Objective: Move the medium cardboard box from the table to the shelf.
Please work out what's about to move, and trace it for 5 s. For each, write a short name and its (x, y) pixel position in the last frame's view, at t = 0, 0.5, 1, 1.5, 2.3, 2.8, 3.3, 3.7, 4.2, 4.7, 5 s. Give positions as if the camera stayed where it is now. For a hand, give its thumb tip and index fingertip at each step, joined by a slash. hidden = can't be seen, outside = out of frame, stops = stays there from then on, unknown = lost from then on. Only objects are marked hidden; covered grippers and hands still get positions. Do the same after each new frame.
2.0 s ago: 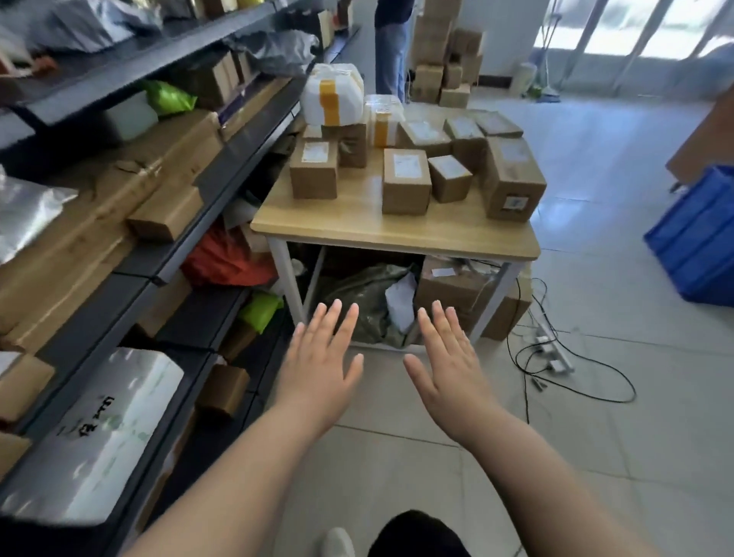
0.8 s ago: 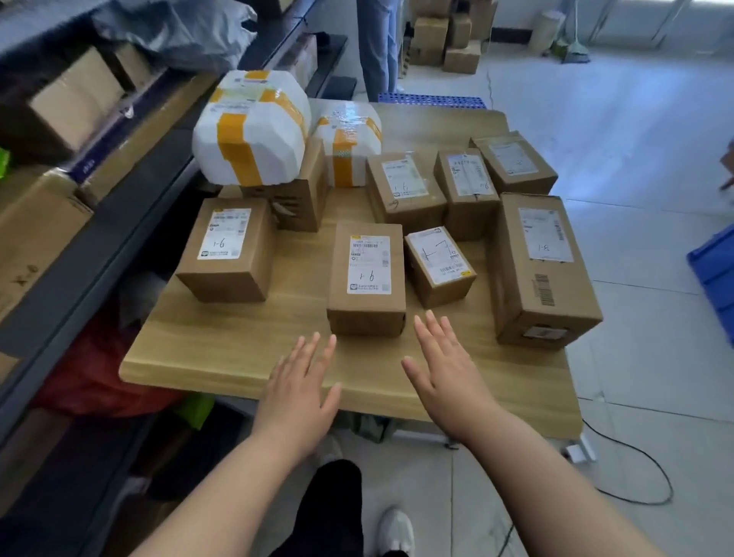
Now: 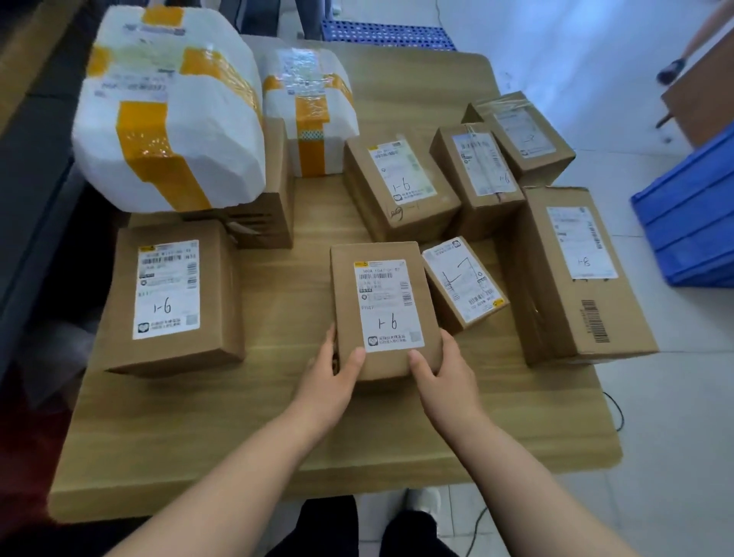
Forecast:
medium brown cardboard box with white label: (385, 310) (361, 315) outside hidden hidden hidden hidden hidden hidden hidden hidden
left hand: (364, 347)/(333, 318) (333, 415)/(285, 341) unknown
right hand: (412, 350)/(430, 322) (443, 394)/(431, 316) outside unknown

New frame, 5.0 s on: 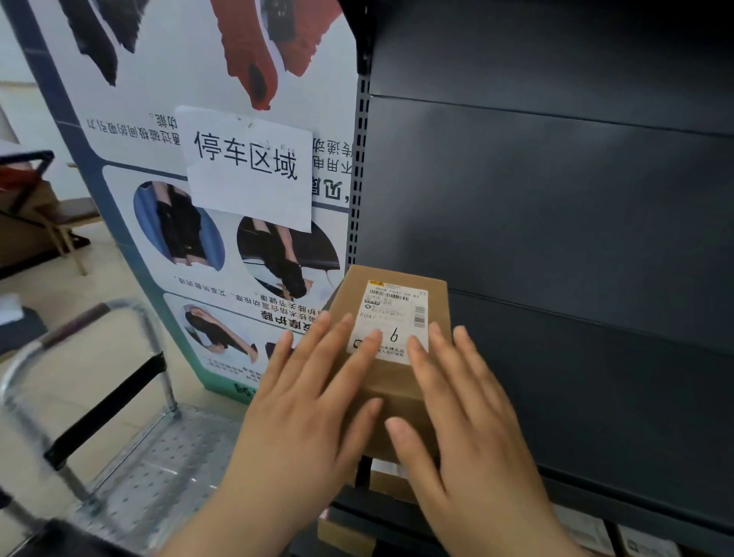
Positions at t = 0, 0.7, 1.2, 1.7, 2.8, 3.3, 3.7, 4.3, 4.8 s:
medium brown cardboard box with white label: (388, 350) (391, 300) (381, 313) stops
left hand: (375, 393)/(372, 331) (372, 333)/(381, 290) (641, 556)/(695, 460) unknown
right hand: (393, 403)/(404, 334) (381, 337)/(406, 284) outside unknown

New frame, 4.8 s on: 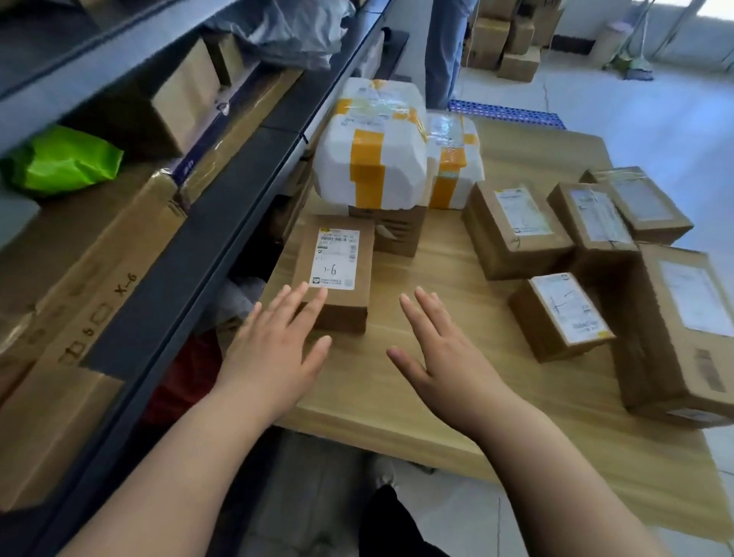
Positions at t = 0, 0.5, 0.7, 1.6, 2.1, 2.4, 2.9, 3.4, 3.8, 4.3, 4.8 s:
medium brown cardboard box with white label: (334, 272) (334, 272) (334, 272) (305, 274) (300, 373) outside hidden hidden hidden hidden hidden
left hand: (328, 327)/(319, 272) (290, 292)/(271, 258) (292, 278)/(274, 254) (271, 291)/(269, 281) (285, 430)/(270, 408) outside unknown
right hand: (386, 343)/(401, 284) (356, 286)/(370, 255) (353, 279)/(376, 256) (330, 297)/(330, 268) (364, 388)/(335, 337) outside/(207, 497) unknown

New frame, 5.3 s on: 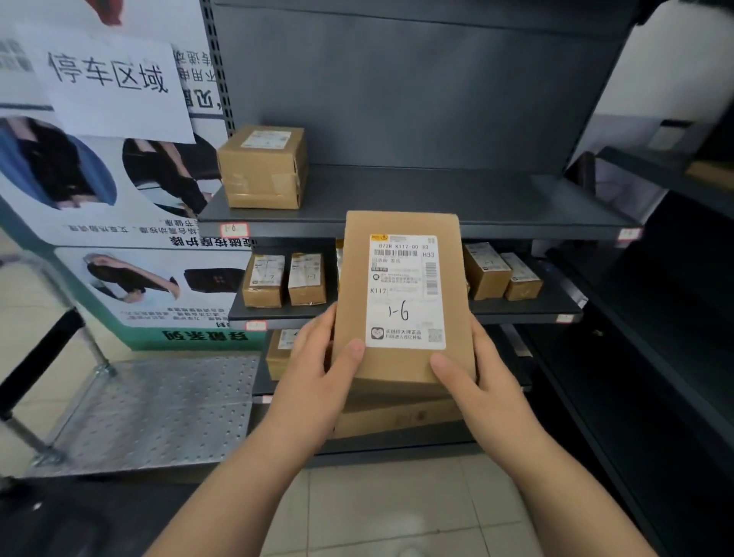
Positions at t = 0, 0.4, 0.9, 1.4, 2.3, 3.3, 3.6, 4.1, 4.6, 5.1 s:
medium brown cardboard box with white label: (403, 302) (396, 186) (389, 150) (381, 124) (349, 129) (369, 141) hidden hidden hidden hidden
left hand: (357, 336)/(352, 291) (346, 213)/(339, 187) (353, 156)/(336, 140) (363, 155)/(353, 126) (360, 159)/(352, 142) (484, 232)/(506, 191) (684, 352)/outside unknown
right hand: (429, 355)/(443, 303) (426, 227)/(433, 190) (423, 156)/(423, 138) (397, 146)/(406, 109) (361, 164)/(366, 130) (484, 249)/(534, 222) (690, 383)/outside unknown

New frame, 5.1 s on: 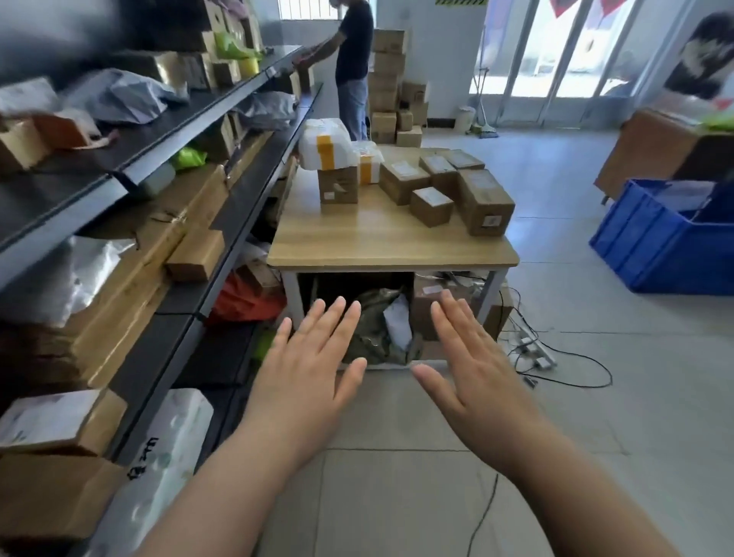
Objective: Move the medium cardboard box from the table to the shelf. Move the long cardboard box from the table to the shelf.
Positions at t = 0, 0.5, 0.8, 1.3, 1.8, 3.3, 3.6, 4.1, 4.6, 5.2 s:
long brown cardboard box with barcode: (484, 202) (484, 202) (484, 202) (484, 202) (484, 202) (483, 199) (504, 176) (480, 127) (418, 128) (330, 268)
left hand: (360, 357)/(348, 291) (441, 208)/(435, 175) (455, 188)/(444, 163) (458, 160)/(457, 136) (466, 167)/(469, 151) (484, 199)/(472, 199) (499, 175)/(486, 172) (494, 126)/(468, 127) (440, 127)/(406, 126) (370, 278)/(321, 294)
right hand: (425, 366)/(439, 292) (465, 215)/(481, 179) (474, 193)/(487, 160) (477, 156)/(493, 130) (488, 154)/(505, 137) (498, 196)/(499, 203) (516, 178)/(516, 177) (512, 126)/(501, 122) (459, 126)/(434, 120) (385, 227)/(333, 235)

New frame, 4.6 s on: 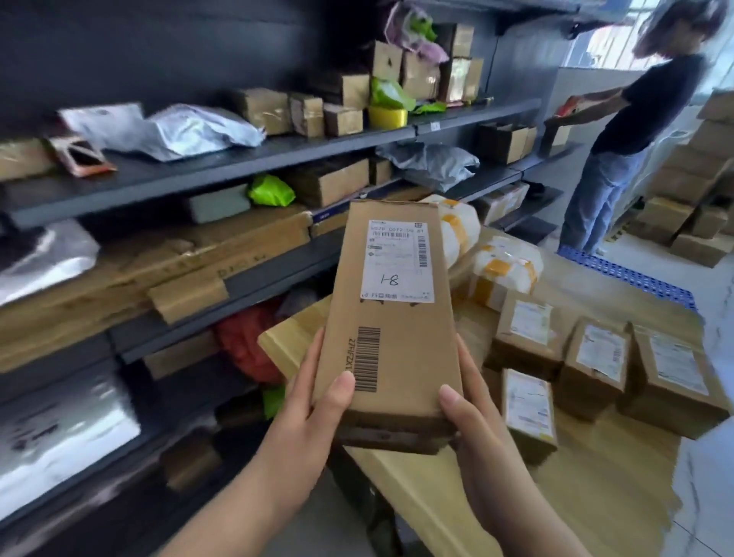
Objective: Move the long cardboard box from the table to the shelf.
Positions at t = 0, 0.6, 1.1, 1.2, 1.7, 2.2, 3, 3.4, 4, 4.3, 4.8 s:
long brown cardboard box with barcode: (392, 324) outside outside outside hidden hidden hidden hidden hidden hidden hidden
left hand: (351, 374)/(337, 315) outside unknown
right hand: (435, 395)/(445, 326) outside outside outside unknown

